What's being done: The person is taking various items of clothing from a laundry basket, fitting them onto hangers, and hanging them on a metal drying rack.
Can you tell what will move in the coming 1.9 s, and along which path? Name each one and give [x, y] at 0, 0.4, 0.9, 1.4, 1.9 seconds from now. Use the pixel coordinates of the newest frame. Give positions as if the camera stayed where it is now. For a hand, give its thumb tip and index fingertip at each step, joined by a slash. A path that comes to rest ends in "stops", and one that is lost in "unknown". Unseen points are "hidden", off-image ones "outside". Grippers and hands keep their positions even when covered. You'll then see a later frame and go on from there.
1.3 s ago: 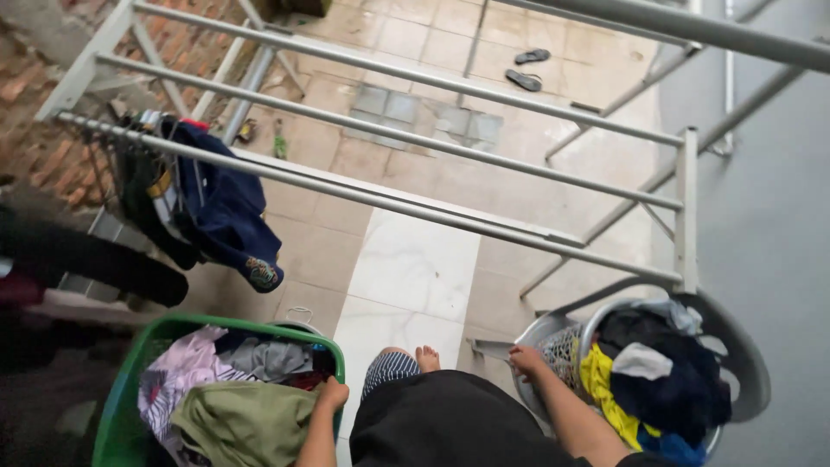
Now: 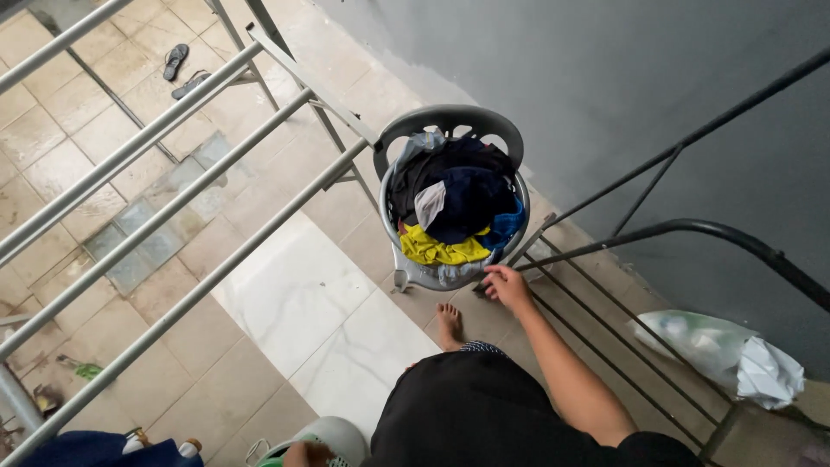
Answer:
navy blue garment with white pocket: [460, 204] [460, 206] [458, 213] [481, 212] [527, 239]
left hand: [346, 420]/[343, 431] [411, 318]/[406, 315] [445, 259]/[440, 237] [467, 218]/[454, 207] [509, 279]/[492, 257]
right hand: [491, 275]/[485, 270] [485, 211]/[494, 181] [489, 223]/[483, 207] [526, 222]/[529, 178] [555, 225]/[563, 208]

